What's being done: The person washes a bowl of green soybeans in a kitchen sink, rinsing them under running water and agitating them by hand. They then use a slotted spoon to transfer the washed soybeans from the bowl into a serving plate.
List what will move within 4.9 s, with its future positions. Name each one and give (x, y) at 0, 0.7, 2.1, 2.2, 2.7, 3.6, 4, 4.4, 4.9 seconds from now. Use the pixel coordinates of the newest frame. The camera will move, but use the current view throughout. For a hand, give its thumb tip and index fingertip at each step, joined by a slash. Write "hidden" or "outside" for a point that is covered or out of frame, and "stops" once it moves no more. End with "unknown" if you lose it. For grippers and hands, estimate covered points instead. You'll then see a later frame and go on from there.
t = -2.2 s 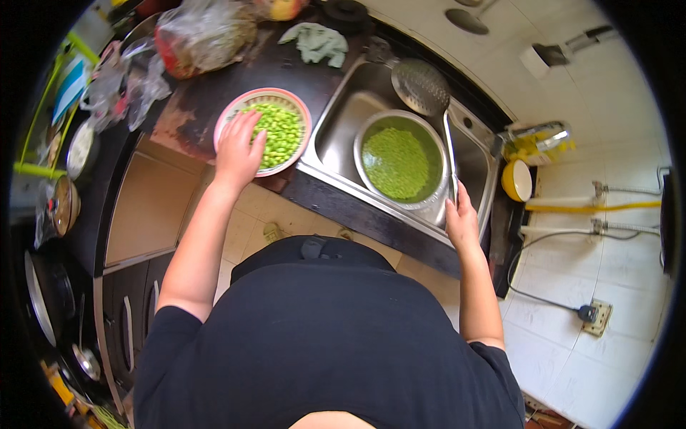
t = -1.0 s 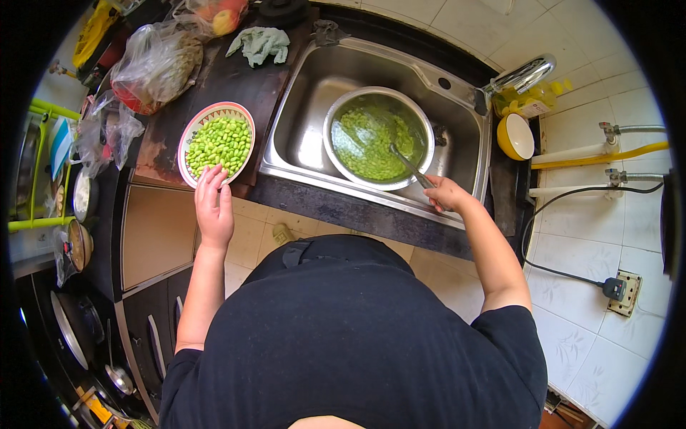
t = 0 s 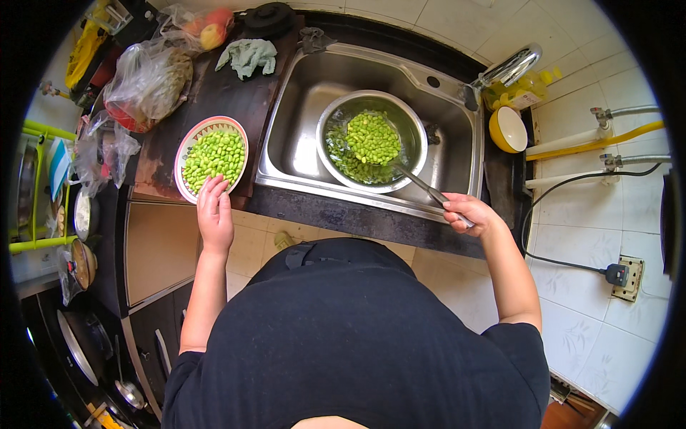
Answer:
long-handled metal slotted spoon: (398, 165) (398, 131) (393, 131) (393, 132) (394, 133) (392, 138) (387, 141) (351, 128) (221, 160)
right hand: (446, 204)/(435, 200) (477, 204)/(460, 193) (470, 198)/(459, 191) (470, 198)/(459, 191) (468, 198)/(457, 193) (464, 199)/(453, 193) (459, 200)/(449, 195) (437, 197)/(420, 184) (302, 214)/(297, 190)

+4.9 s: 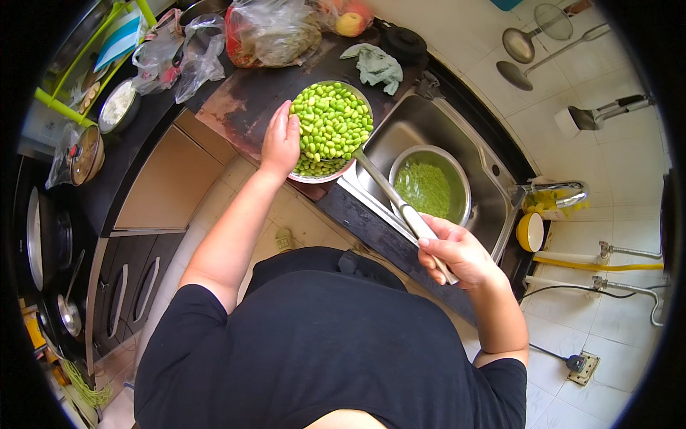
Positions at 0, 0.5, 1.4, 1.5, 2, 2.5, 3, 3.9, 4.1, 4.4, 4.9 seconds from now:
long-handled metal slotted spoon: (358, 153) (360, 137) (428, 119) (433, 125) (456, 223) (471, 251) (465, 243) (466, 194) (460, 190) (449, 202) (436, 223)
yellow bowl with white interior: (531, 232) (531, 232) (531, 232) (531, 232) (531, 232) (526, 227) (529, 241) (436, 176) (406, 193) (396, 195) (399, 190)
left hand: (295, 117)/(288, 103) (295, 118)/(286, 104) (320, 135)/(307, 109) (316, 131)/(306, 107) (455, 200)/(462, 192) (518, 225)/(507, 226) (515, 228)/(528, 218) (402, 181)/(402, 171) (374, 199)/(373, 189) (367, 203)/(363, 191) (370, 198)/(364, 186)
right hand: (423, 241)/(410, 217) (408, 243)/(410, 210) (427, 235)/(438, 205) (429, 235)/(441, 207) (447, 283)/(443, 268) (457, 308)/(457, 290) (456, 303)/(456, 284) (472, 244)/(475, 224) (468, 239)/(472, 223) (465, 245)/(460, 232) (461, 260)/(455, 250)

